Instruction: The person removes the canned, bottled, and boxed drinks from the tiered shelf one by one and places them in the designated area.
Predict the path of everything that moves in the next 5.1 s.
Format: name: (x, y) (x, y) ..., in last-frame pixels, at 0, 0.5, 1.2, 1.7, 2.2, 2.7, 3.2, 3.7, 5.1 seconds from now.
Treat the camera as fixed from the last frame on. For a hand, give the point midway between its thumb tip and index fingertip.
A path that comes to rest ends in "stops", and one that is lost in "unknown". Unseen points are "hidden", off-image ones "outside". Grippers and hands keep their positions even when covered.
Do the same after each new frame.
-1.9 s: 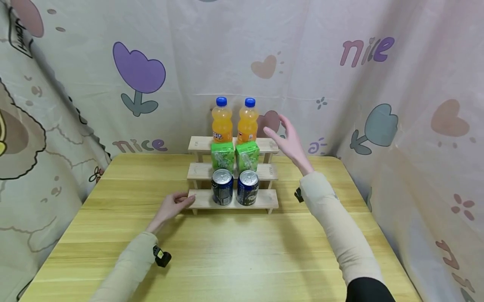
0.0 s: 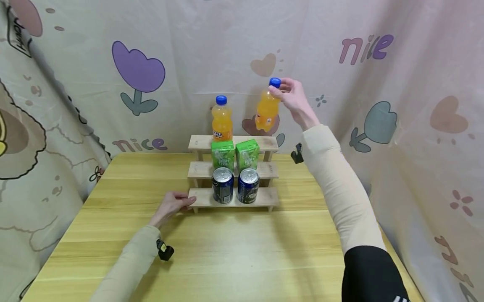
orange soda bottle with blue cap: (268, 107) (306, 124) (313, 158) (309, 164) stops
orange soda bottle with blue cap: (222, 120) (222, 120) (222, 120) (222, 120) (222, 120) (222, 120) (222, 120) (222, 121) (271, 114)
right hand: (266, 85) (306, 104) (315, 144) (312, 151) (311, 129) (272, 99) (225, 100) (212, 102) (269, 93)

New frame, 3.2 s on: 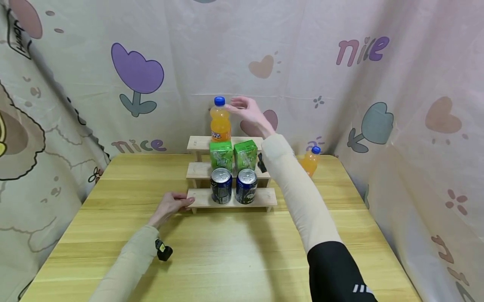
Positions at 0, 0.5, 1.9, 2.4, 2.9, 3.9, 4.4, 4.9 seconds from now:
orange soda bottle with blue cap: (220, 121) (220, 121) (268, 115) (290, 129) (289, 152) (286, 164) stops
right hand: (223, 101) (211, 103) (267, 94) (291, 111) (291, 137) (288, 150) (285, 139) (255, 142)

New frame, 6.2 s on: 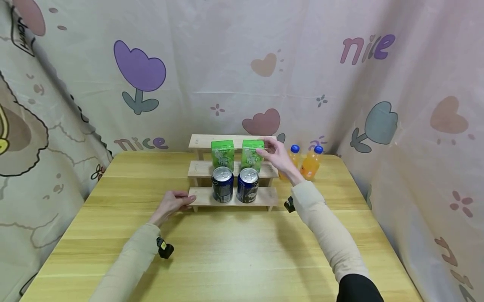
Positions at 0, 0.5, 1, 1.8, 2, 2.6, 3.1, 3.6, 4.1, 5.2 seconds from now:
green drink carton: (252, 154) (269, 155) (296, 164) (312, 176) (313, 179) (315, 182) stops
right hand: (252, 145) (273, 145) (300, 155) (317, 169) (317, 172) (318, 176) (320, 173) (321, 158) (298, 147) (229, 144)

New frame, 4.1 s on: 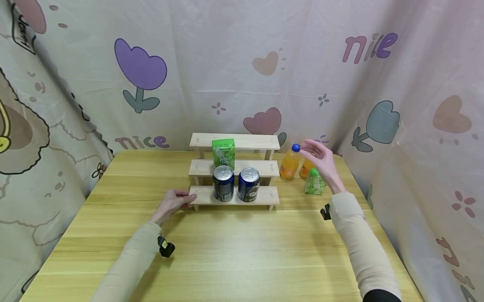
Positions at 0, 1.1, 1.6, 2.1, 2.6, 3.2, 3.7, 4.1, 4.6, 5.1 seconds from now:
green drink carton: (224, 153) (224, 153) (223, 153) (226, 152) (251, 146) (288, 150) (299, 163) (296, 173) (292, 179) (291, 180)
right hand: (300, 146) (230, 144) (221, 144) (226, 144) (253, 139) (293, 145) (303, 157) (299, 166) (293, 172) (293, 173)

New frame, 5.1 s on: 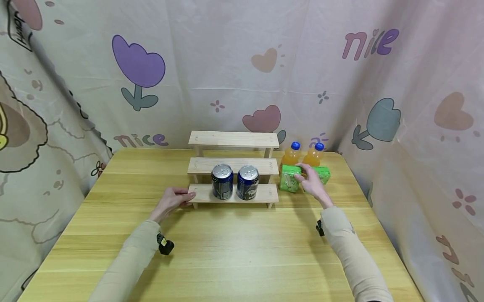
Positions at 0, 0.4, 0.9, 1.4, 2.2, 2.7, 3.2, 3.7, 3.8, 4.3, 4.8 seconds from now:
dark blue drink can: (247, 183) (247, 183) (247, 183) (247, 183) (248, 182) (247, 183) (251, 184) (273, 187) (280, 187) (304, 189) (318, 191)
right hand: (292, 171) (296, 168) (284, 165) (263, 169) (242, 178) (242, 178) (246, 179) (271, 182) (278, 183) (304, 185) (319, 188)

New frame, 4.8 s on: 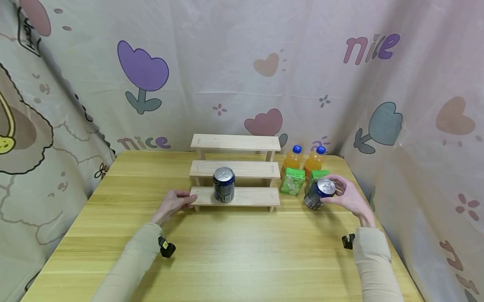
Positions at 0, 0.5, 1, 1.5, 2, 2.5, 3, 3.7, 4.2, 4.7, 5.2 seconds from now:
dark blue drink can: (224, 185) (224, 185) (224, 185) (224, 185) (224, 185) (224, 185) (224, 185) (223, 184) (226, 185) (247, 181) (282, 182)
right hand: (320, 191) (322, 193) (324, 195) (323, 185) (299, 176) (265, 174) (239, 177) (216, 179) (219, 178) (242, 175) (280, 176)

